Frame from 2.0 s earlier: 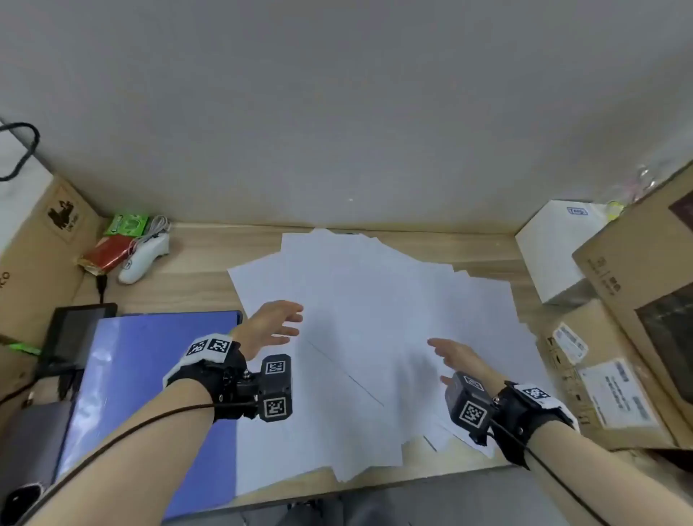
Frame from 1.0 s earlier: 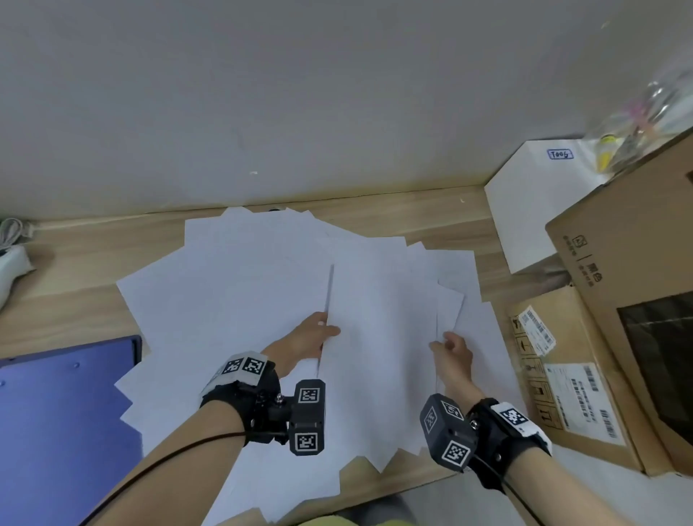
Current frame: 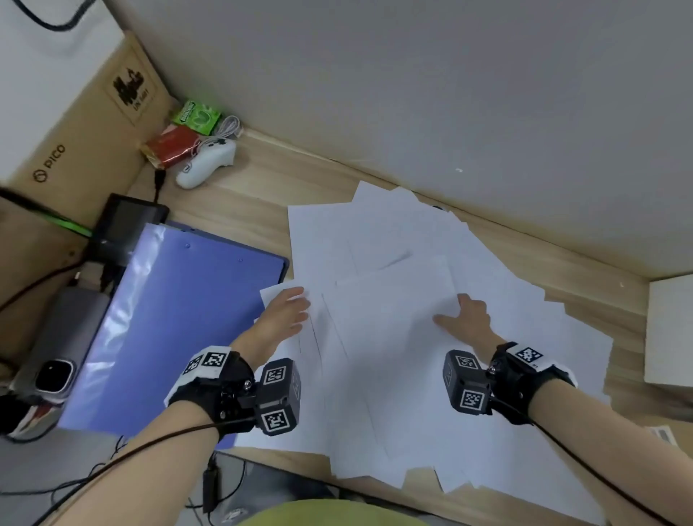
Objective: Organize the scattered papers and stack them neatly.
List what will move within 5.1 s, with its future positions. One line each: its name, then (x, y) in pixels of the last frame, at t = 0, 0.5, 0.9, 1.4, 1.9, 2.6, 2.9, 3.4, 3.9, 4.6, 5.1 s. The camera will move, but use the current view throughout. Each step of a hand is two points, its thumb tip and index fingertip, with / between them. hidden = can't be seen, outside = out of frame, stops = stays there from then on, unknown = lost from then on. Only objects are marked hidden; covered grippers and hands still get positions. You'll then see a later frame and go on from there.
stack of white paper: (398, 352) (397, 368) (427, 345) (386, 368) (416, 253) (392, 297) (422, 219) (406, 268) (392, 308) (404, 396) (412, 374)
loose white paper sheets: hidden hidden hidden hidden hidden hidden hidden hidden hidden (326, 306) (353, 289)
left hand: (306, 302)/(307, 291) (326, 304)/(319, 289) (333, 295)/(332, 285) (348, 311)/(348, 298) (381, 235)/(373, 214) (353, 290)/(355, 267) (373, 221)/(370, 195) (350, 279)/(352, 257) (335, 310)/(342, 294) (308, 303)/(295, 283) (325, 294)/(318, 281)
right hand: (435, 317)/(453, 303) (437, 339)/(436, 337) (473, 305)/(481, 304) (428, 337)/(433, 330) (475, 258)/(470, 236) (428, 319)/(428, 299) (492, 256)/(487, 226) (439, 324)/(439, 292) (420, 360)/(415, 338) (446, 433)/(440, 425) (453, 400)/(451, 396)

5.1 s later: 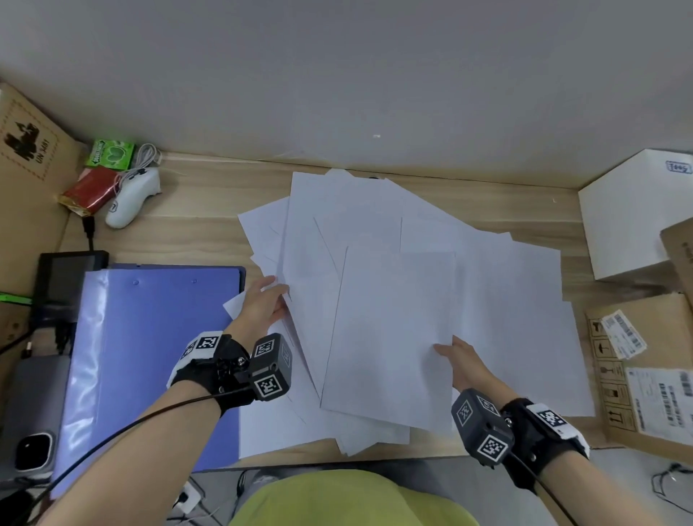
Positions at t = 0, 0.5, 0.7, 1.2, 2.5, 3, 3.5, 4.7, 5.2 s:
stack of white paper: (392, 338) (391, 331) (396, 335) (393, 342) (398, 417) (430, 368) (387, 396) (377, 352) (327, 369)
loose white paper sheets: (314, 277) (328, 266) (344, 251) (419, 158) (329, 308) (328, 364) (306, 346) (276, 290) hidden
left hand: (288, 289)/(280, 279) (327, 284)/(322, 269) (349, 267)/(345, 258) (385, 211)/(387, 210) (262, 287)/(257, 274) (264, 299)/(262, 308) (250, 306)/(239, 296) (214, 280)/(216, 275) (276, 328)/(279, 322)
right hand: (433, 349)/(430, 345) (427, 338)/(423, 335) (426, 341)/(420, 336) (409, 363)/(422, 357) (410, 381)/(410, 377) (440, 383)/(438, 367) (414, 381)/(407, 378) (391, 357)/(381, 351) (384, 335)/(388, 342)

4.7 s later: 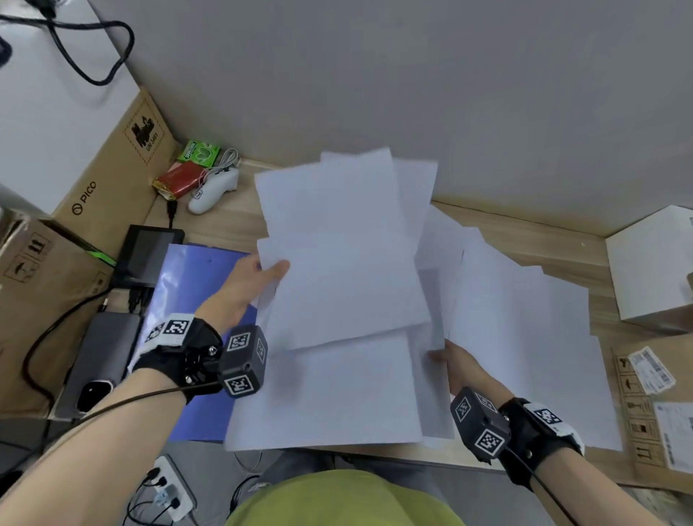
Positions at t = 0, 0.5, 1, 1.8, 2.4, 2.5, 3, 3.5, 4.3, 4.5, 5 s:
stack of white paper: (417, 352) (368, 362) (387, 333) (448, 201) (413, 276) (412, 271) (405, 279) (404, 286) (411, 347) (409, 343) (415, 346)
left hand: (289, 260)/(291, 256) (328, 316)/(329, 312) (340, 302)/(329, 290) (372, 223)/(370, 209) (378, 276)/(373, 255) (382, 279)/(373, 258) (379, 268)/(373, 252) (369, 283)/(364, 263) (312, 293)/(309, 279) (326, 291)/(314, 268) (329, 315)/(309, 283)
right hand: (430, 358)/(420, 352) (427, 335)/(424, 348) (425, 330)/(424, 314) (473, 254)/(471, 261) (457, 307)/(451, 276) (449, 312)/(440, 282) (451, 305)/(442, 281) (433, 320)/(428, 301) (452, 364)/(447, 362) (448, 358)/(443, 357) (451, 357)/(445, 357)

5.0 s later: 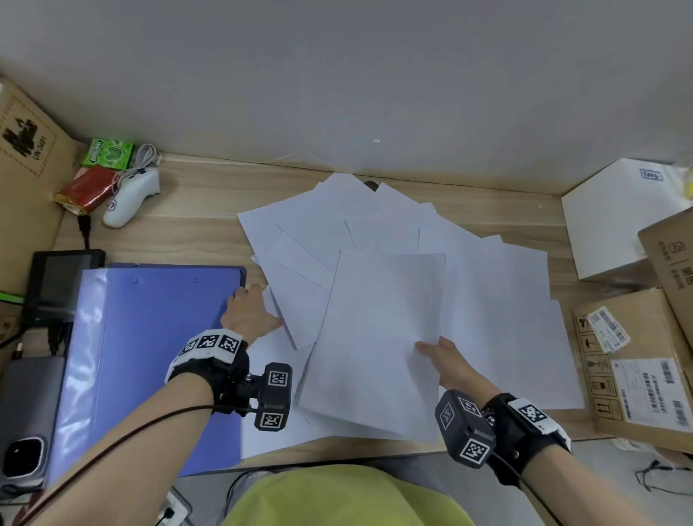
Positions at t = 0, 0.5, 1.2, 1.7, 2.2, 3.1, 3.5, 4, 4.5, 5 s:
stack of white paper: (379, 338) (383, 345) (367, 362) (358, 357) (371, 355) (360, 301) (367, 243) (354, 269) (337, 280) (237, 333)
few white paper sheets: (298, 298) (332, 279) (352, 150) (346, 355) hidden hidden hidden hidden hidden hidden
left hand: (284, 321)/(259, 287) (335, 287)/(329, 272) (239, 218)/(234, 195) (287, 352)/(289, 337) (311, 357)/(313, 343) (325, 316)/(315, 284) (313, 267)/(307, 241) (288, 293)/(297, 273) (275, 307)/(285, 282) (169, 349)/(168, 321)
right hand: (416, 346)/(410, 345) (409, 350)/(408, 349) (405, 362)/(403, 361) (409, 355)/(404, 356) (403, 367)/(404, 359) (381, 325)/(388, 301) (415, 275)/(412, 257) (406, 305)/(398, 277) (390, 304)/(388, 314) (290, 350)/(283, 342)

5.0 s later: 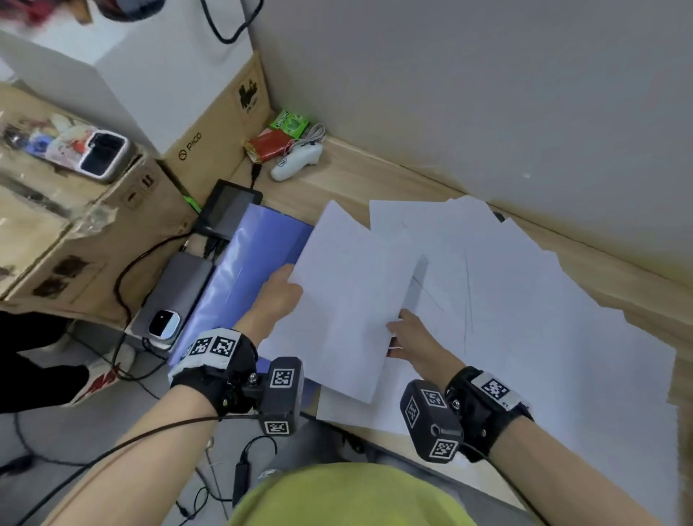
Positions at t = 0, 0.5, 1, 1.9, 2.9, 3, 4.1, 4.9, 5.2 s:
stack of white paper: (341, 298) (277, 270) stops
thin stack of white paper: hidden hidden (388, 369) (374, 372) (434, 274) (431, 300) (423, 319) (431, 321) (434, 338)
left hand: (296, 286)/(298, 264) (293, 281)/(288, 246) (377, 322)/(378, 291) (400, 333)/(418, 305) (392, 282)/(388, 274) (396, 287)/(382, 270) (390, 277)/(374, 255) (394, 308)/(395, 295) (398, 316)/(392, 297)
right hand: (387, 330)/(380, 321) (335, 304)/(338, 300) (487, 360)/(478, 353) (497, 357)/(488, 353) (519, 375)/(510, 371) (531, 384)/(522, 381) (508, 340)/(513, 336) (467, 348)/(478, 336) (499, 361)/(512, 353)

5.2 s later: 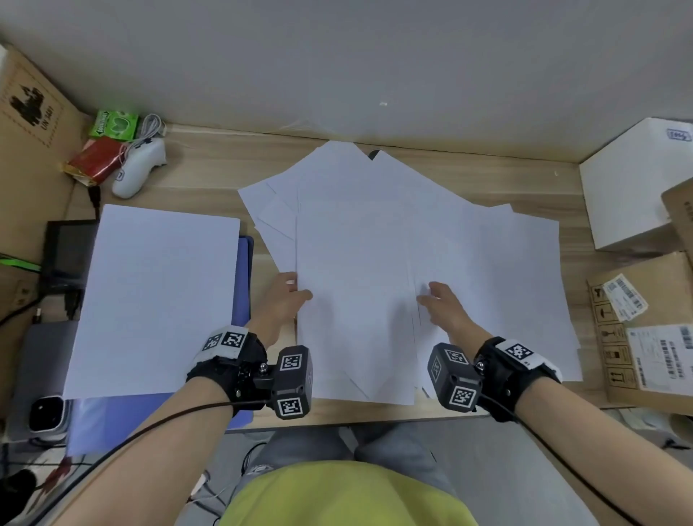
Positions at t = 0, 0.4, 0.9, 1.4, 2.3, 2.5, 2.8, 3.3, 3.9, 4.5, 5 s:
thin stack of white paper: (356, 298) (375, 308) (400, 247) (410, 215) (412, 223) (394, 235) (422, 236) (405, 259) (391, 272) (426, 230) (423, 243)
white paper sheet: hidden hidden hidden hidden hidden hidden hidden (337, 309) (330, 324) (422, 348) (333, 254)
left hand: (310, 294)/(300, 276) (325, 316)/(330, 306) (355, 265)/(358, 255) (345, 213)/(330, 189) (360, 212)/(361, 189) (350, 252)/(348, 235) (340, 268)/(345, 261) (330, 306)/(309, 282) (350, 307)/(329, 279) (383, 278)/(385, 267) (312, 267)/(311, 258)
right hand: (417, 297)/(429, 283) (418, 313)/(423, 304) (461, 272)/(448, 255) (528, 216)/(501, 169) (466, 203)/(449, 182) (442, 248)/(428, 238) (467, 238)/(461, 239) (448, 242)/(449, 227) (431, 258)/(430, 246) (480, 217)/(462, 211) (469, 233)/(459, 232)

